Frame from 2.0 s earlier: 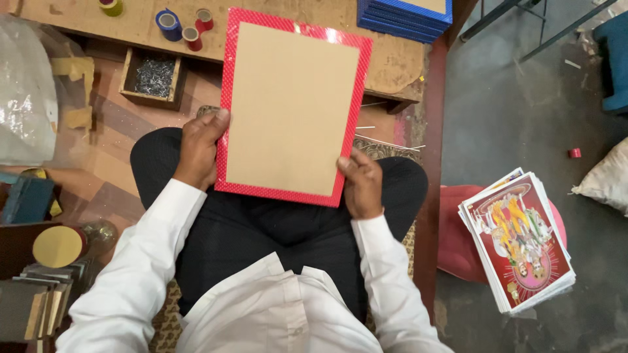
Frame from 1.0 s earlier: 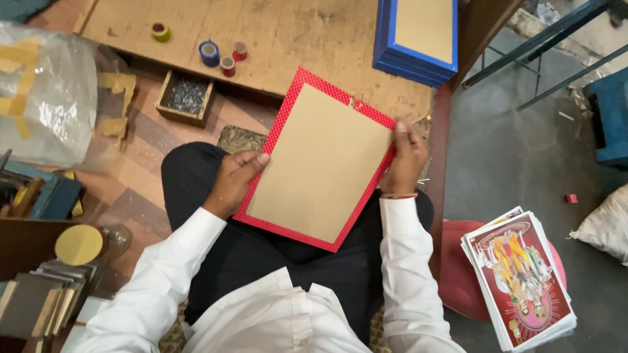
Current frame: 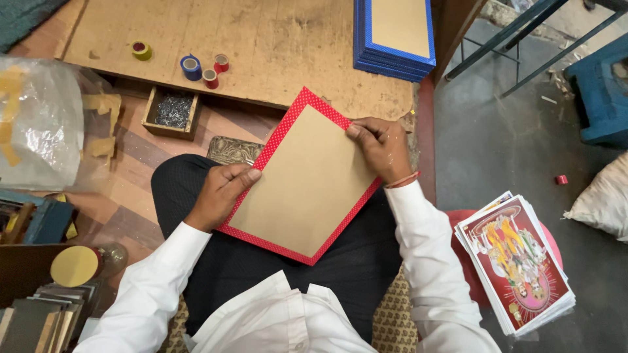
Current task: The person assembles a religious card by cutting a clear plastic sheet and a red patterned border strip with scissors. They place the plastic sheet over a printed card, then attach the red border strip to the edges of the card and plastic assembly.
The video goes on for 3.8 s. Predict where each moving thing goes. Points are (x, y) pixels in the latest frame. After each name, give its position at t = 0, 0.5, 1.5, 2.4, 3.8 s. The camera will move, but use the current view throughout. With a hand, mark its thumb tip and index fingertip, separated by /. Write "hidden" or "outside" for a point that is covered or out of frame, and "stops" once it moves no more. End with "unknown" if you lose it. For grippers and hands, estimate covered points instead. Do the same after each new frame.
red-bordered deity card with beige back: (304, 178) (305, 160) (334, 110) (401, 27) (396, 33)
left hand: (257, 173)/(262, 182) (249, 156)/(255, 158) (282, 147)/(281, 131) (366, 57)/(357, 29) (344, 69)/(347, 49)
right hand: (353, 129)/(351, 127) (379, 151)/(373, 144) (374, 164)/(372, 151) (424, 73)/(425, 62) (414, 88)/(425, 73)

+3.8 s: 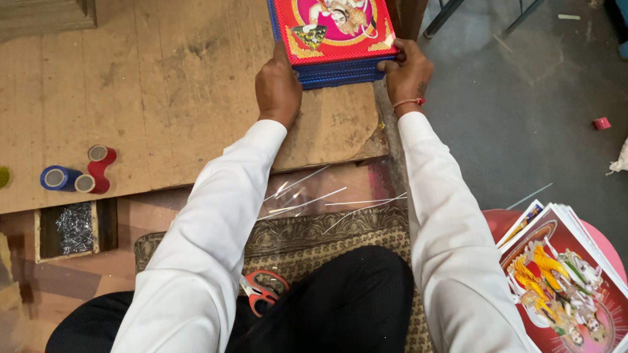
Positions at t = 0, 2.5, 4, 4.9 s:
plain beige backing board: hidden hidden (252, 120) (214, 173)
left hand: (288, 70)/(283, 44) outside (186, 195)/(231, 174) (239, 208)/(240, 208)
right hand: (385, 62)/(395, 40) (260, 172)/(258, 157) (330, 145)/(328, 140) (275, 195)/(279, 180)

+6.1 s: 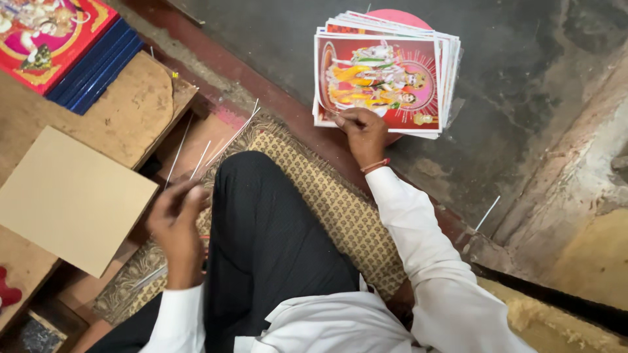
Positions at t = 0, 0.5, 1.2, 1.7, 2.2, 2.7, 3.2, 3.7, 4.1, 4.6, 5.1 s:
Radha-Krishna print with white margin: (378, 83) (317, 103) (179, 56) (95, 193) (110, 183) (112, 171) (100, 173) (98, 179) (110, 171) (122, 181) (134, 190)
orange-handled scissors: (190, 256) (190, 256) (190, 256) (190, 256) (190, 256) (190, 256) (190, 256) (190, 256) (192, 255) (181, 277) (155, 266)
left hand: (198, 194)/(195, 185) (275, 98)/(275, 94) (95, 77)/(98, 80) (143, 224)/(142, 226) (184, 230)/(164, 233) (155, 231)/(134, 221) (132, 237)/(125, 227) (139, 233)/(132, 231) (163, 188)/(178, 188) (174, 198)/(180, 193) (189, 186)/(189, 181)
right hand: (341, 118)/(344, 115) (297, 174)/(303, 172) (265, 154)/(274, 151) (193, 203)/(182, 180) (217, 179)/(191, 154) (209, 158)/(191, 142) (196, 165)/(182, 148) (196, 167)/(185, 158) (249, 220)/(237, 208) (249, 214)/(249, 233) (234, 214)/(231, 217)

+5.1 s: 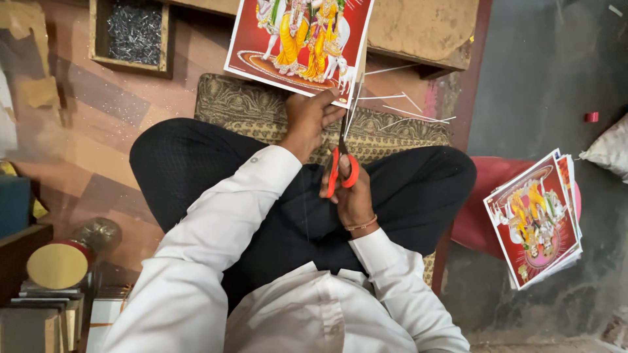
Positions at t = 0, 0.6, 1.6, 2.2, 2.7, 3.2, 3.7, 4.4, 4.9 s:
Radha-Krishna print with white margin: (301, 34) (302, 39) (311, 37) (316, 41) (315, 42) (323, 45) stops
orange-handled scissors: (342, 152) (340, 151) (341, 157) (345, 150) (344, 151) (351, 147) (351, 145) (357, 138) (357, 140)
left hand: (334, 90)/(332, 85) (337, 94)/(335, 87) (340, 94)/(340, 88) (343, 101)/(342, 93) (343, 101)/(342, 94) (347, 111)/(344, 108) (346, 112)/(345, 109) stops
right hand: (348, 157)/(330, 149) (341, 159)/(330, 148) (341, 161)/(331, 149) (345, 151)/(334, 148) (342, 152)/(334, 150) (357, 141)/(342, 137) (355, 139)/(342, 141) (366, 123)/(351, 130) (364, 123)/(354, 134)

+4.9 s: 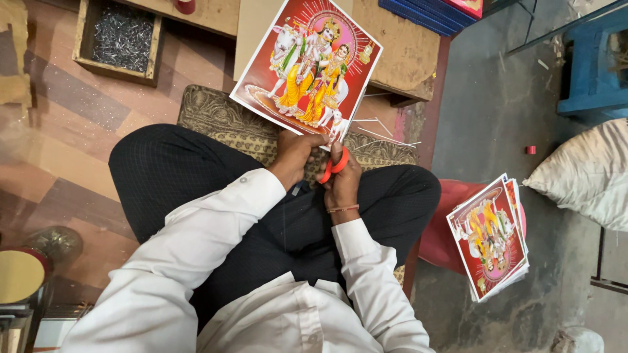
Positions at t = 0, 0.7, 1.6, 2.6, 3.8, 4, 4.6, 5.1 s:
Radha-Krishna print with white margin: (307, 72) (306, 71) (305, 79) (304, 83) (288, 45) (287, 42) (288, 35) (287, 25)
orange-handled scissors: (337, 156) (342, 144) (351, 135) (363, 134) (371, 135) (331, 212) (297, 225) (297, 225)
left hand: (326, 136)/(324, 134) (324, 142)/(322, 139) (326, 149)/(320, 145) (325, 151)/(323, 142) (319, 115)/(317, 113) (313, 140)/(309, 131) (242, 92)/(243, 68) (246, 90)/(241, 59)
right hand: (340, 143)/(329, 153) (347, 132)/(334, 139) (354, 124)/(345, 135) (368, 125)/(350, 121) (359, 128)/(356, 136) (316, 203)/(334, 185) (319, 134)/(330, 103) (319, 105)/(327, 88)

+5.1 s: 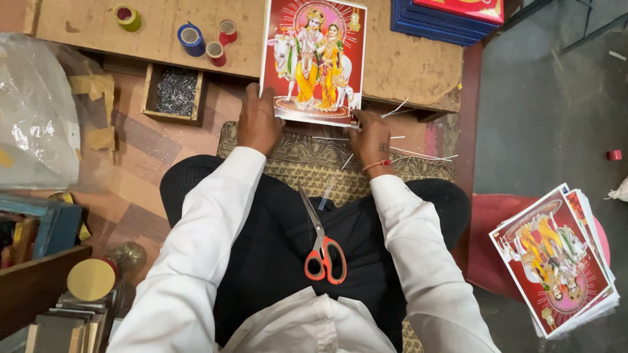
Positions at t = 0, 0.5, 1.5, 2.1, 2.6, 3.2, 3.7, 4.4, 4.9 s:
left hand: (280, 121)/(273, 96) (281, 119)/(274, 93) (281, 118)/(271, 98) (281, 113)/(275, 95) (273, 112)/(275, 108) (208, 104)/(199, 87) (113, 117)/(83, 123) (67, 146)/(50, 144) (111, 140)/(114, 138)
right hand: (350, 128)/(356, 111) (351, 125)/(357, 109) (350, 124)/(356, 110) (353, 115)/(360, 103) (359, 114)/(365, 102) (394, 102)/(406, 84) (406, 110)/(411, 100) (388, 124)/(391, 113) (374, 113)/(377, 104)

